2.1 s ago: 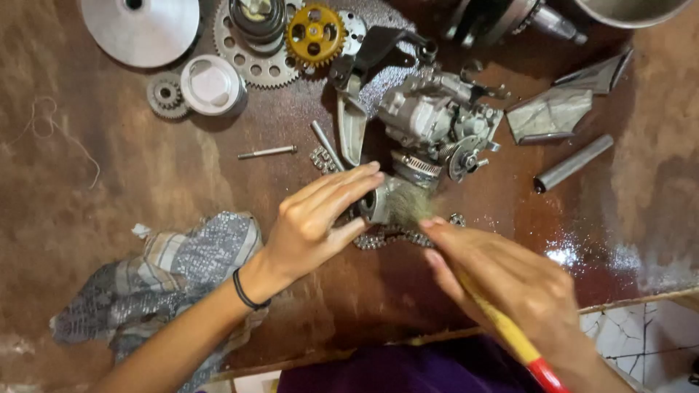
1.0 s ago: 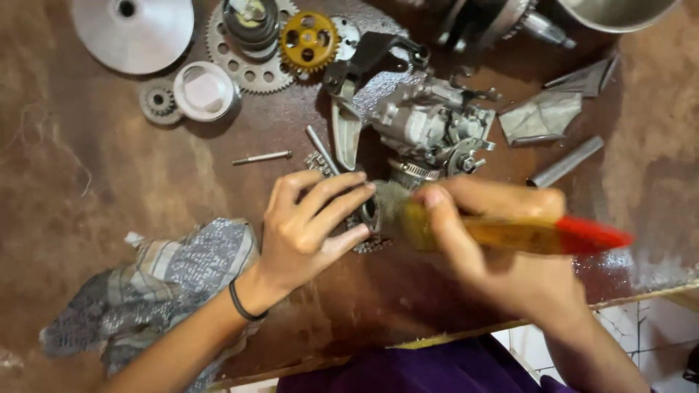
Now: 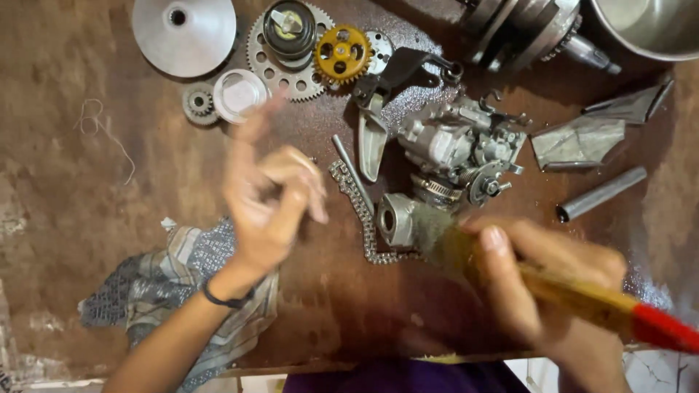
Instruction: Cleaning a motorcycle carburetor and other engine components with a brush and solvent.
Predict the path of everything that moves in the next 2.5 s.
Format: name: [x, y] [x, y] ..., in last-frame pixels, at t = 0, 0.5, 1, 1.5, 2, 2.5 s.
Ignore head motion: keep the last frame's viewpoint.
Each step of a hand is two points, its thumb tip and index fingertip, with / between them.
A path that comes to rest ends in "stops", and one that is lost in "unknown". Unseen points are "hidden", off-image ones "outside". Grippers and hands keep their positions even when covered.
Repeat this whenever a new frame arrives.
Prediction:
yellow paintbrush with red handle tip: [562, 290] [548, 290] [551, 297] [522, 335] [439, 336] [488, 328]
silver carburetor with intake elbow: [453, 158] [453, 145] [443, 148] [448, 145] [451, 149] [442, 143]
left hand: [306, 177]/[274, 101] [375, 235]/[374, 201] [378, 233]/[379, 220] [380, 241]/[384, 225] stops
right hand: [491, 227]/[465, 223] [482, 227]/[464, 226] [480, 229]/[460, 237] [470, 270]/[454, 263] [408, 304]/[417, 273] [436, 284]/[441, 265]

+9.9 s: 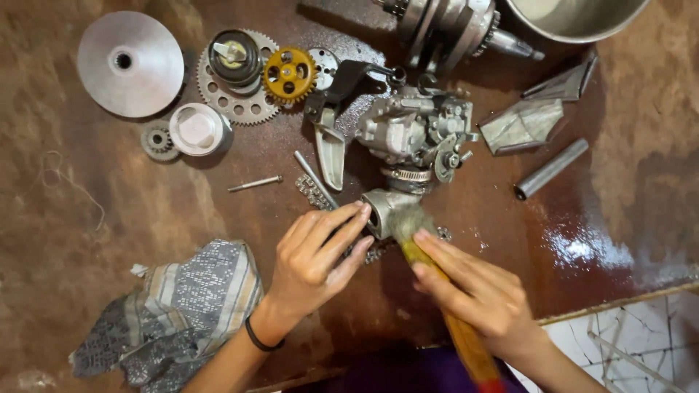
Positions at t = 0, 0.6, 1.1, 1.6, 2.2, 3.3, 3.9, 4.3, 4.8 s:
yellow paintbrush with red handle tip: [455, 313] [448, 314] [466, 290] [458, 286] [440, 282] [502, 302] [520, 295] [479, 300] [539, 253]
right hand: [429, 275]/[428, 252] [428, 270]/[424, 249] [435, 258]/[433, 235] [434, 254]/[423, 238] [432, 250]/[411, 240] [437, 269]/[438, 251] [462, 257]/[471, 228] [448, 272]/[442, 249] [459, 250]/[465, 237]

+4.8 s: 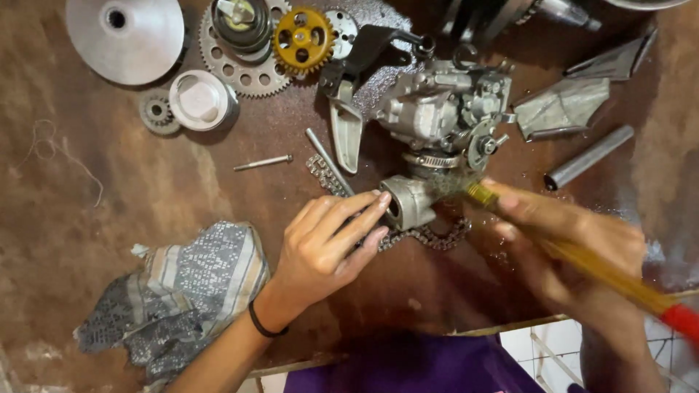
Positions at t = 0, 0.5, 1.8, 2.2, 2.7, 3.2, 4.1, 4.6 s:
yellow paintbrush with red handle tip: [573, 253] [489, 316] [428, 156] [500, 252] [483, 283] [565, 266] [459, 310] [511, 295]
left hand: [382, 230]/[385, 197] [378, 231]/[381, 200] [372, 239]/[385, 217] [374, 239]/[391, 211] [372, 242]/[395, 211] [382, 239]/[392, 212] [382, 231]/[388, 207] [383, 230]/[387, 207]
right hand: [480, 244]/[488, 229] [451, 275]/[446, 259] [405, 200]/[436, 183] [437, 255]/[444, 228] [449, 284]/[459, 261] [484, 244]/[510, 231] [447, 267]/[455, 254] [468, 259]/[483, 241]

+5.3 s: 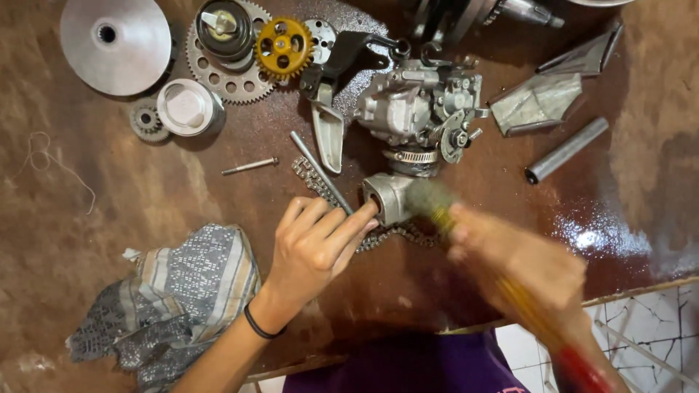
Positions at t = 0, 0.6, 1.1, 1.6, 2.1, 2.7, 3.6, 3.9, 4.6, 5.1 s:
yellow paintbrush with red handle tip: [511, 289] [533, 272] [530, 277] [526, 240] [514, 200] [519, 231] [528, 223] [540, 215] [500, 309] [543, 256]
left hand: [370, 225]/[373, 201] [372, 227]/[375, 202] [373, 228]/[376, 204] [382, 238]/[380, 208] [386, 247]/[373, 214] [365, 253]/[371, 218] [368, 240]/[375, 220] [367, 240]/[379, 217] stops
right hand: [451, 257]/[454, 241] [454, 239]/[459, 221] [421, 275]/[421, 244] [440, 249]/[443, 220] [433, 198]/[448, 182] [448, 222]/[460, 206] [449, 215]/[470, 207] [463, 213]/[485, 211] [452, 259]/[472, 246] [478, 232]/[496, 225]

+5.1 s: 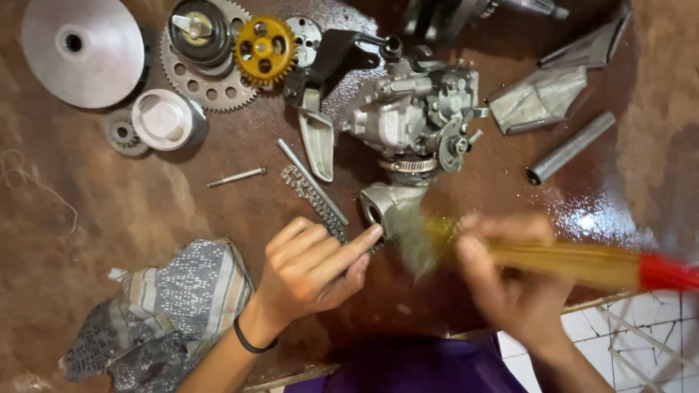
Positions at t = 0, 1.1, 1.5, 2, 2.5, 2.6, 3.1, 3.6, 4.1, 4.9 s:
yellow paintbrush with red handle tip: [546, 260] [541, 236] [556, 183] [518, 189] [520, 221] [495, 210] [531, 204] [491, 267] [349, 256] [601, 254]
left hand: [361, 250]/[376, 226] [360, 250]/[376, 224] [360, 253]/[375, 225] [360, 254]/[376, 226] [360, 251]/[376, 224] [360, 251]/[376, 223] [360, 247]/[374, 220] [361, 252]/[372, 227] [364, 263]/[362, 247] [350, 231]/[348, 214]
right hand: [477, 234]/[497, 227] [483, 212]/[496, 211] [497, 189]/[498, 195] [446, 216]/[456, 206] [457, 220]/[466, 210] [444, 229]/[449, 217] [471, 209]/[477, 202] [413, 239]/[429, 215] [378, 239]/[336, 206] [526, 251]/[519, 214]

